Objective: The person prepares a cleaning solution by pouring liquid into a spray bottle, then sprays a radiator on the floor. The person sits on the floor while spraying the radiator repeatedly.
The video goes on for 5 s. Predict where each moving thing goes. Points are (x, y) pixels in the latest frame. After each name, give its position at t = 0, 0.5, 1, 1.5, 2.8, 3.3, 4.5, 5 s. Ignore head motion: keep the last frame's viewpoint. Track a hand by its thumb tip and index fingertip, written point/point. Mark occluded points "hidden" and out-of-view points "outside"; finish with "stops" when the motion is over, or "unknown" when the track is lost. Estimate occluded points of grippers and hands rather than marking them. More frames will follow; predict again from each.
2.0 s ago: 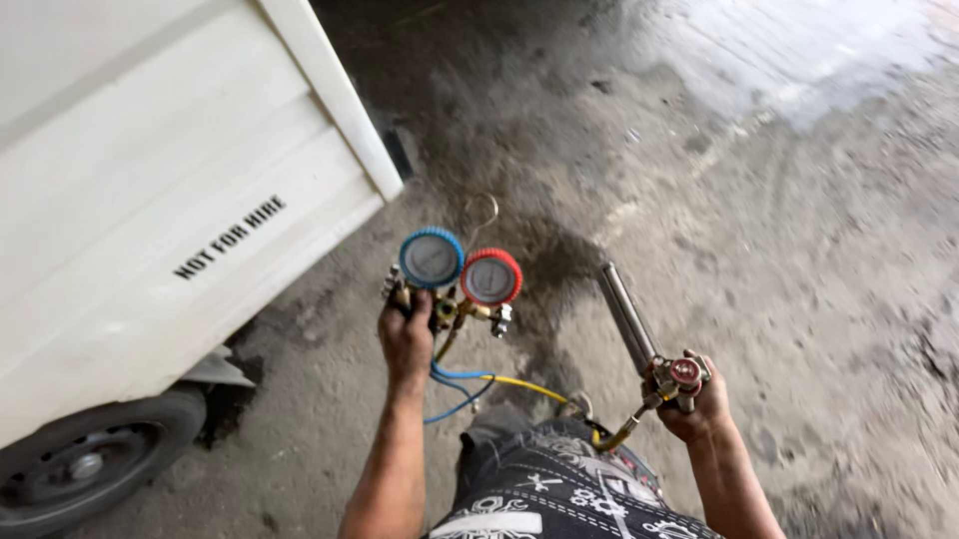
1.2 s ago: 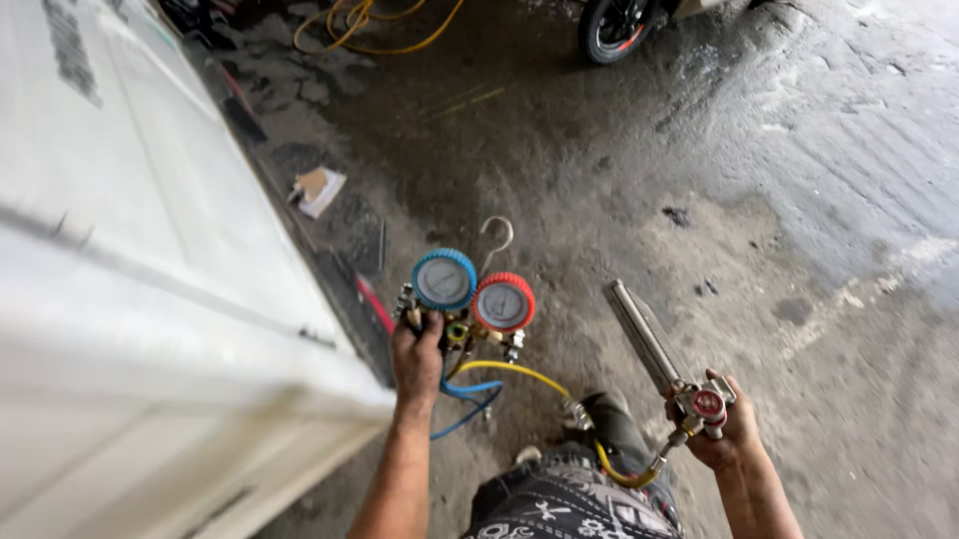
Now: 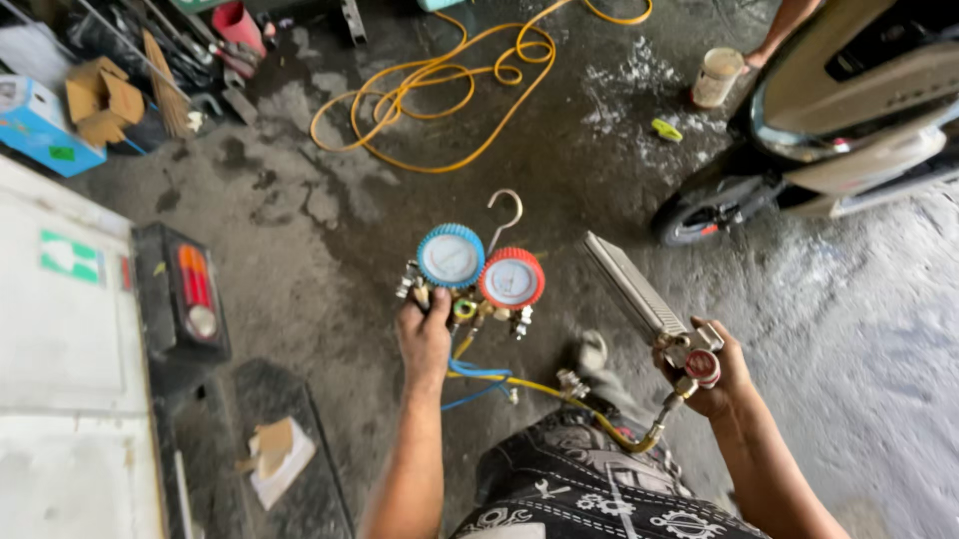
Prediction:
red and blue manifold gauge set with hoses: (477, 281) (466, 52) outside outside outside outside outside outside
small metal radiator core with pipe fittings: (635, 293) (605, 128) (601, 17) outside outside outside outside outside
left hand: (442, 288)/(447, 290) (439, 82)/(439, 91) outside outside outside outside outside outside
right hand: (697, 318)/(666, 328) (652, 99)/(630, 114) outside outside outside outside outside outside

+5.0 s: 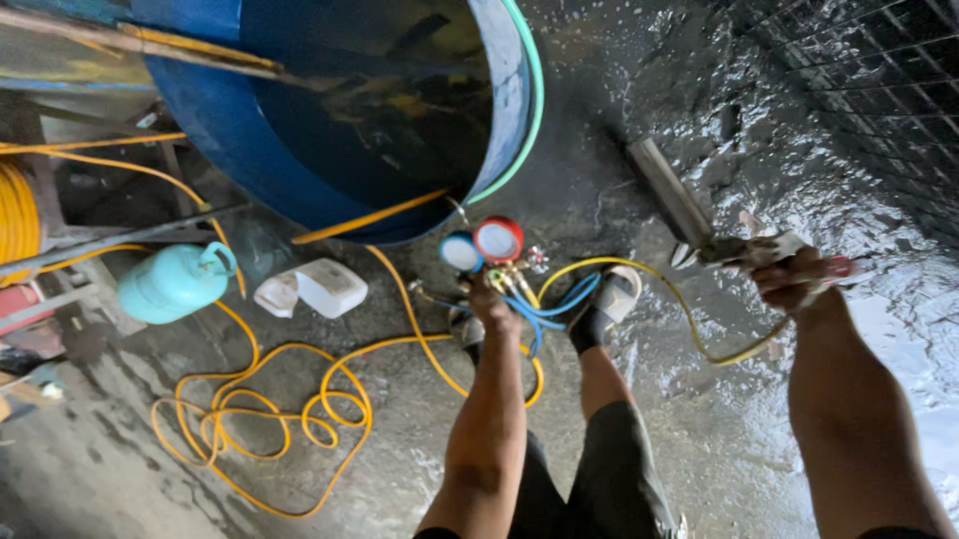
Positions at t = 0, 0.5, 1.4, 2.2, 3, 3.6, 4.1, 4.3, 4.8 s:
red and blue manifold gauge set with hoses: (485, 256) (474, 251) (499, 221) (517, 212) stops
small metal radiator core with pipe fittings: (668, 195) (701, 172) (696, 179) stops
left hand: (491, 268)/(497, 268) (478, 266)/(484, 267) (480, 236)/(494, 230) (214, 478)/(223, 464) outside outside outside outside outside
right hand: (811, 231)/(762, 236) outside/(926, 225) (889, 241)/(947, 229) (290, 402)/(301, 380) (77, 378)/(99, 359) outside/(3, 344) outside outside outside

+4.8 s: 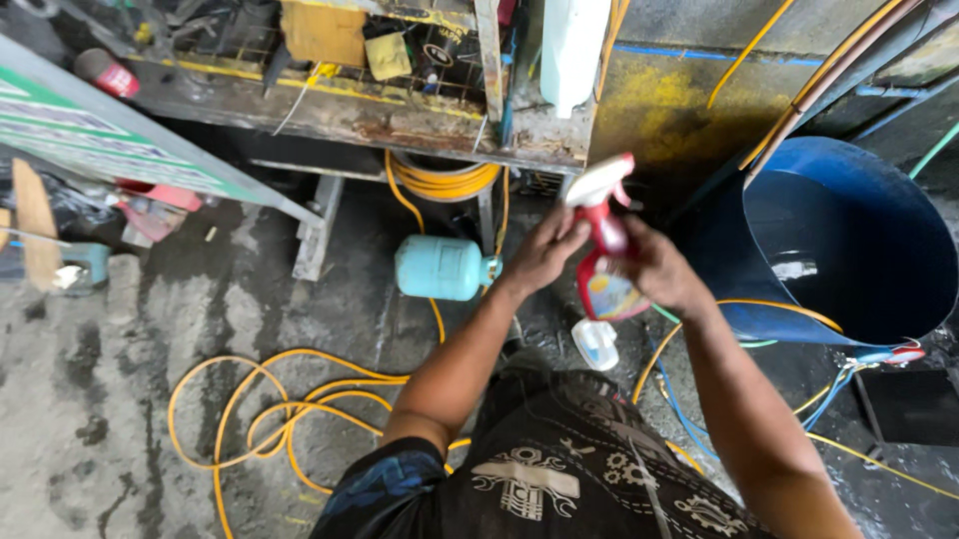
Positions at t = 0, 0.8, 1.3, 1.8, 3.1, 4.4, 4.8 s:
red spray bottle: (610, 277) (574, 251) (528, 213) (508, 165) (526, 70) (535, 54) (536, 43)
white and red trigger spray head with tube: (599, 181) (566, 201) (278, 89) (363, 93) (368, 120) stops
white jug of A/C cleaner: (575, 48) (575, 48) (575, 48) (575, 48) (575, 48) (728, 82) (728, 161)
teal jug cap: outside outside outside outside outside outside (768, 36)
left hand: (590, 225)/(599, 200) (584, 222)/(583, 200) (310, 86)/(311, 85) (385, 82)/(382, 83) (419, 127)/(409, 129) (562, 114)/(534, 77) (551, 128)/(528, 83)
right hand: (597, 264)/(602, 224) (559, 261)/(588, 233) (532, 213)/(563, 193) (518, 172)/(545, 153) (536, 122)/(562, 87) (749, 57)/(758, 41) (746, 149)/(762, 135)

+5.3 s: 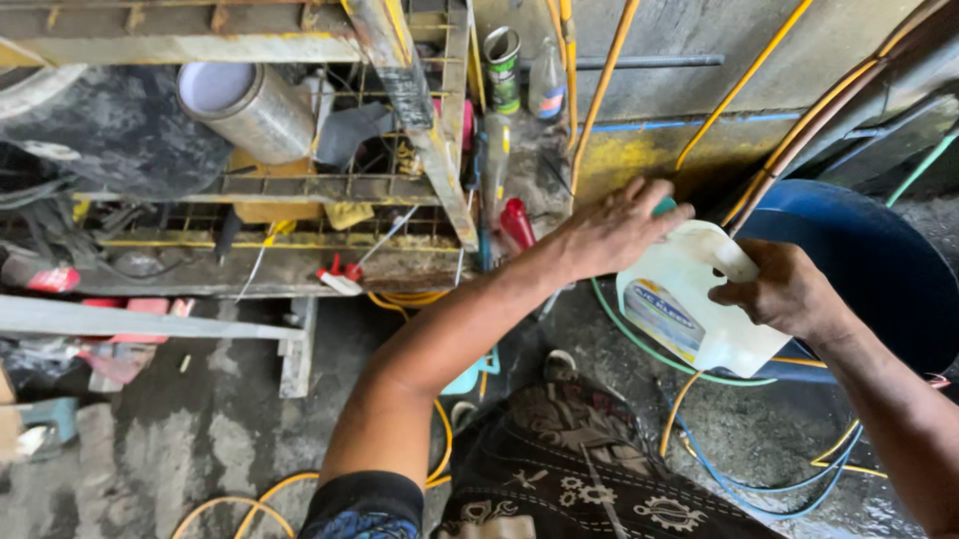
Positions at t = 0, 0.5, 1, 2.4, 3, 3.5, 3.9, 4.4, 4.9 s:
red spray bottle: (515, 229) (515, 229) (515, 229) (497, 222) stops
white jug of A/C cleaner: (700, 299) (675, 275) (641, 245) (659, 213) (661, 210) (667, 209) (671, 209) (678, 205) (681, 205)
teal jug cap: (662, 207) (605, 222) (537, 167) hidden hidden hidden hidden hidden hidden
left hand: (659, 233)/(690, 206) (598, 252)/(624, 200) (562, 194)/(535, 174) (556, 244)/(527, 208) stops
right hand: (715, 296)/(719, 276) (681, 277)/(678, 250) (645, 241)/(633, 208) (616, 204)/(629, 184) (612, 203)/(621, 181) (618, 205)/(618, 182) (619, 203)/(623, 179) (633, 197)/(633, 170) (633, 199)/(634, 175)

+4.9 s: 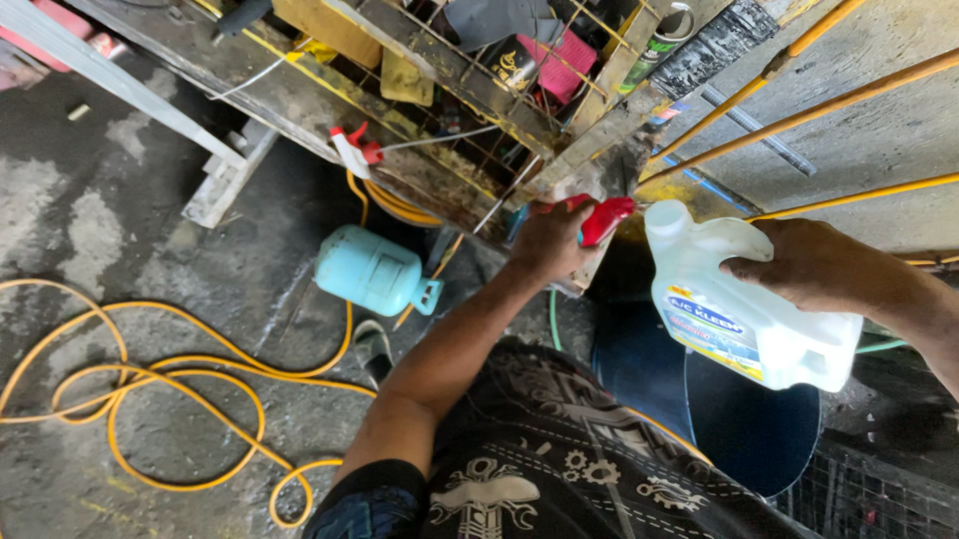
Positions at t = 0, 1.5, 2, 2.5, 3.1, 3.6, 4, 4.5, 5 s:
right hand: (721, 273)/(728, 247) (742, 280)/(753, 268) (735, 275)/(752, 257) (740, 276)/(755, 258) (739, 279)/(753, 257) (741, 278)/(753, 252) stops

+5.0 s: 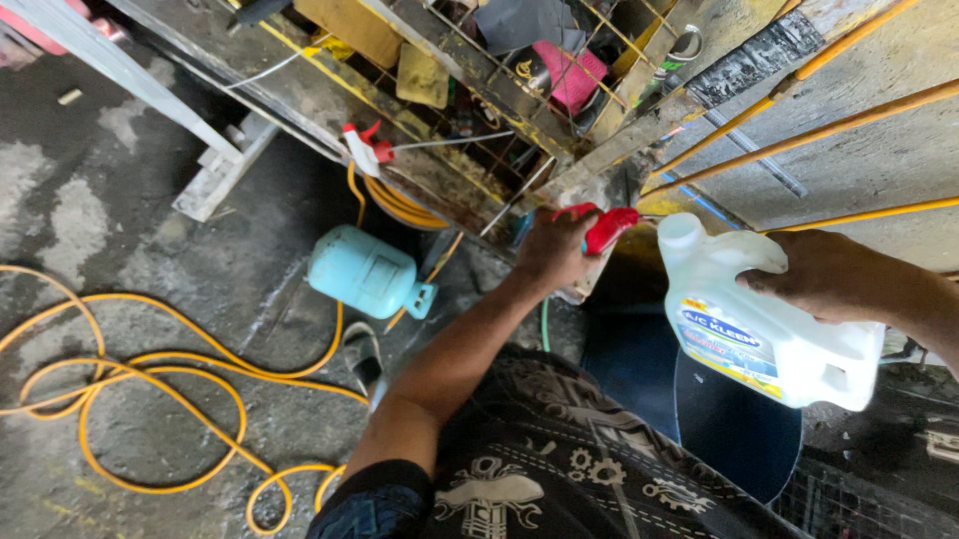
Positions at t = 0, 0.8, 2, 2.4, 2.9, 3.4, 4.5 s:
red spray bottle: (602, 229) (575, 227) (592, 239) stops
white jug of A/C cleaner: (764, 319) (684, 190) (677, 207) stops
left hand: (600, 259)/(599, 213) (576, 263)/(562, 198) (713, 97)/(707, 83) (719, 101)/(708, 76) (710, 89)/(705, 65) (692, 102)/(693, 84) (710, 95)/(701, 73)
right hand: (742, 287)/(751, 260) (708, 178)/(712, 178) (693, 169)/(712, 163) stops

